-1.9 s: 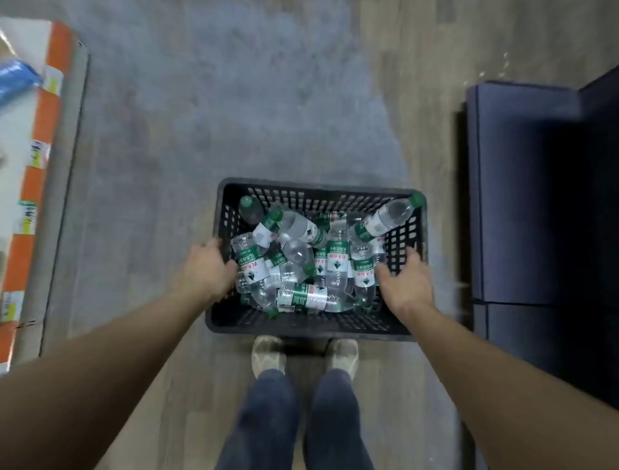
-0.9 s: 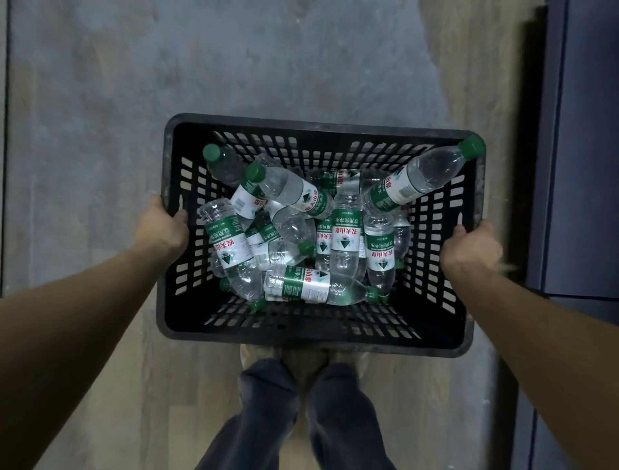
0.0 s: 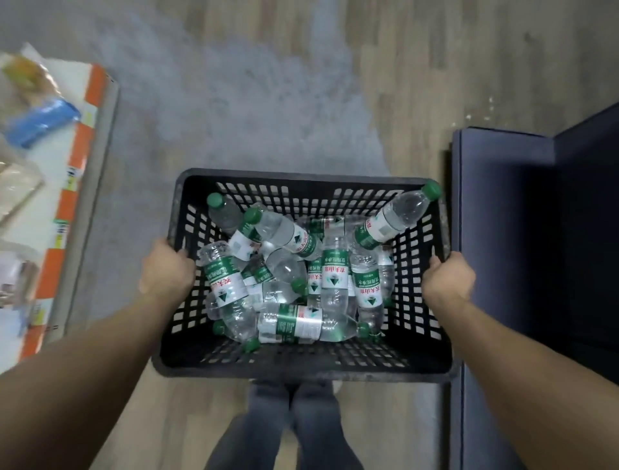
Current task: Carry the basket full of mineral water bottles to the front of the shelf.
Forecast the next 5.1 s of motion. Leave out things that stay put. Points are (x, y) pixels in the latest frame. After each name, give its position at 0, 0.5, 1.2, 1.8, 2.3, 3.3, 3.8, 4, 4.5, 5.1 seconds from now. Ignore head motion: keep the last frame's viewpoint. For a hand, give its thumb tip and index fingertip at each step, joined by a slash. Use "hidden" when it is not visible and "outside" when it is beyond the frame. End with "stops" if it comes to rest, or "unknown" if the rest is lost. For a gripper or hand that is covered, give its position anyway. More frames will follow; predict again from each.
black plastic basket: (309, 276) (322, 222) (300, 53) outside outside outside outside outside outside outside
green-capped water bottle: (284, 234) (266, 145) outside outside outside outside outside outside outside outside
green-capped water bottle: (335, 269) (373, 223) (341, 45) outside outside outside outside outside outside outside
green-capped water bottle: (311, 324) (321, 312) (309, 154) outside outside outside outside outside outside outside
green-capped water bottle: (229, 291) (160, 260) (174, 93) outside outside outside outside outside outside outside
left hand: (183, 250)/(175, 249) (43, 180)/(36, 180) (101, 26)/(95, 43) outside outside outside outside outside outside outside
right hand: (438, 258)/(444, 264) (563, 171)/(559, 184) (501, 5)/(515, 29) outside outside outside outside outside outside outside

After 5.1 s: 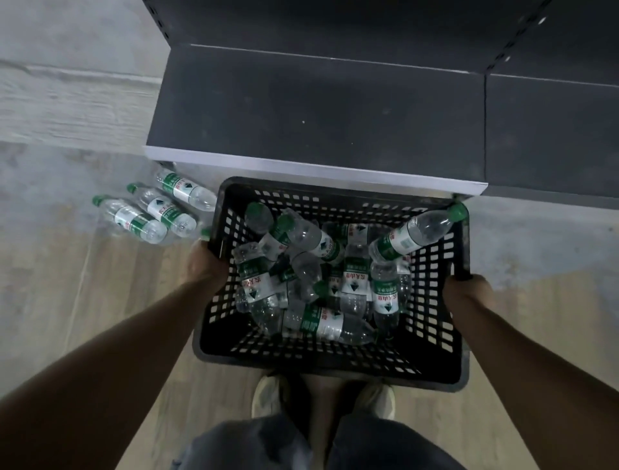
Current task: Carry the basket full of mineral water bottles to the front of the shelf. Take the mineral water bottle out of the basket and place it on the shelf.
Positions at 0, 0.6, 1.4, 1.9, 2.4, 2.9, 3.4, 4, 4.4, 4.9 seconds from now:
green-capped water bottle: (309, 237) (314, 234) (306, 230) (314, 223) (348, 198) hidden hidden hidden hidden hidden
left hand: (223, 246)/(213, 249) (263, 284)/(266, 282) (300, 242)/(293, 235) (300, 258)/(288, 246) (296, 225)/(286, 214) outside/(257, 21) unknown
right hand: (452, 270)/(459, 283) (399, 303)/(406, 294) (326, 261)/(335, 235) (304, 252)/(327, 231) (322, 215)/(349, 214) outside/(383, 26) unknown

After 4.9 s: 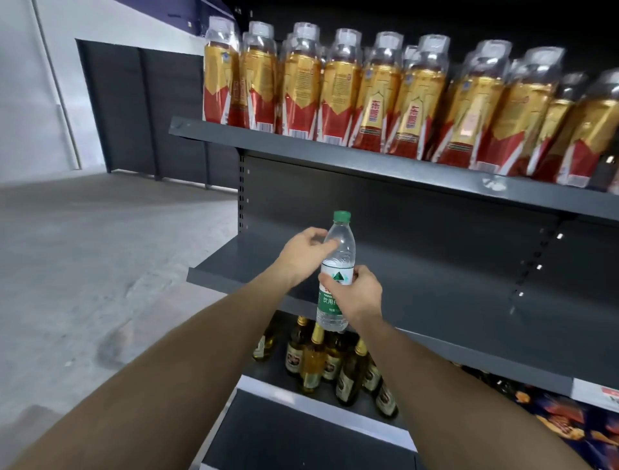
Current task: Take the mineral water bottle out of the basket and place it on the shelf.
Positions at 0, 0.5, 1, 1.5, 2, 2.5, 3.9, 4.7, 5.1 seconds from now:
green-capped water bottle: (336, 272) (238, 209) (228, 196) (215, 193) (223, 192) (222, 189) (257, 290) stops
left hand: (337, 239)/(331, 234) (253, 223)/(253, 233) (240, 237)/(244, 237) (235, 236)/(239, 235) (236, 237)/(241, 236) (239, 240)/(243, 239) outside outside outside
right hand: (322, 275)/(342, 276) (271, 236)/(291, 240) (254, 217)/(272, 218) (240, 213)/(257, 213) (248, 212)/(268, 213) (249, 211)/(281, 212) outside outside outside

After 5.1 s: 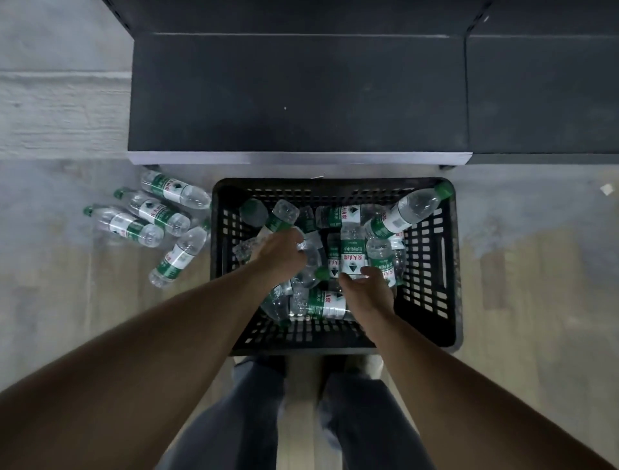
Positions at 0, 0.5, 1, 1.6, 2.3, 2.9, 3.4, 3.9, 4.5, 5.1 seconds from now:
green-capped water bottle: (353, 258) (352, 252) (349, 252) (368, 249) (370, 253) (365, 226) outside hidden hidden hidden
left hand: (302, 250)/(301, 237) (308, 244)/(308, 235) (307, 243)/(308, 235) (307, 253)/(316, 255) (313, 256)/(315, 256) (353, 285)/(347, 244) (356, 218)/(370, 145) unknown
right hand: (340, 272)/(360, 267) (347, 265)/(366, 261) (346, 268)/(365, 259) (369, 265)/(356, 241) (358, 244)/(390, 263) (340, 227)/(382, 228) outside unknown

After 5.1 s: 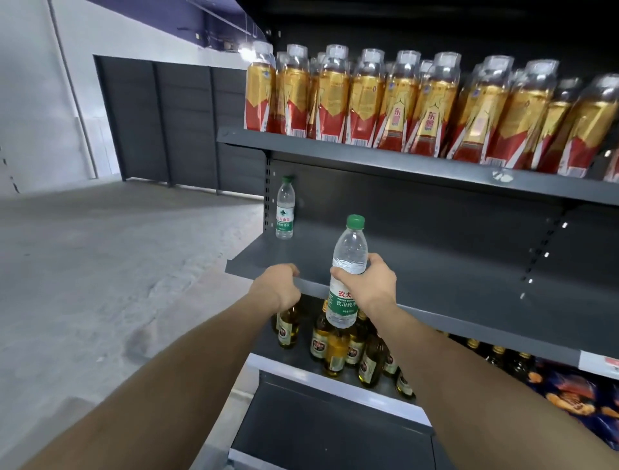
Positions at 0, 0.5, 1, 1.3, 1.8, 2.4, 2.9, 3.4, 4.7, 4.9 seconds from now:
green-capped water bottle: (346, 272) (304, 231) (300, 221) (301, 219) (302, 214) (303, 212) (304, 213) (304, 213) hidden hidden
left hand: (291, 290)/(296, 270) (269, 250)/(270, 238) (276, 241)/(280, 233) (278, 237)/(284, 229) (277, 235)/(284, 229) (278, 238)/(282, 234) (303, 250)/(306, 245) (346, 321)/(345, 311) outside outside
right hand: (333, 267)/(355, 259) (294, 228)/(311, 223) (292, 218)/(308, 217) (293, 215)/(308, 215) (294, 210)/(310, 213) (292, 209)/(312, 211) (332, 235)/(348, 242) (377, 300)/(389, 307) outside outside

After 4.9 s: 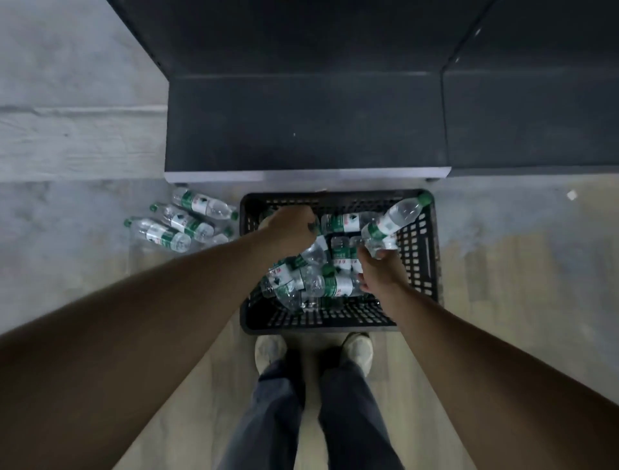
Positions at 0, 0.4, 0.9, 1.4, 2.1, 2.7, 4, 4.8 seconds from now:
green-capped water bottle: (336, 285) (336, 285) (337, 283) (349, 266) (345, 267) (350, 245) hidden hidden
green-capped water bottle: hidden (280, 276) (280, 274) (296, 269) (296, 264) (294, 228) hidden hidden
left hand: (308, 233)/(310, 224) (300, 264)/(301, 253) (286, 271)/(289, 269) (291, 277)/(300, 257) (306, 282)/(287, 262) (304, 250)/(280, 222) unknown
right hand: (356, 245)/(372, 250) (337, 269)/(351, 275) (332, 273)/(333, 294) (339, 274)/(362, 271) (334, 278)/(356, 273) (333, 258)/(354, 254) unknown

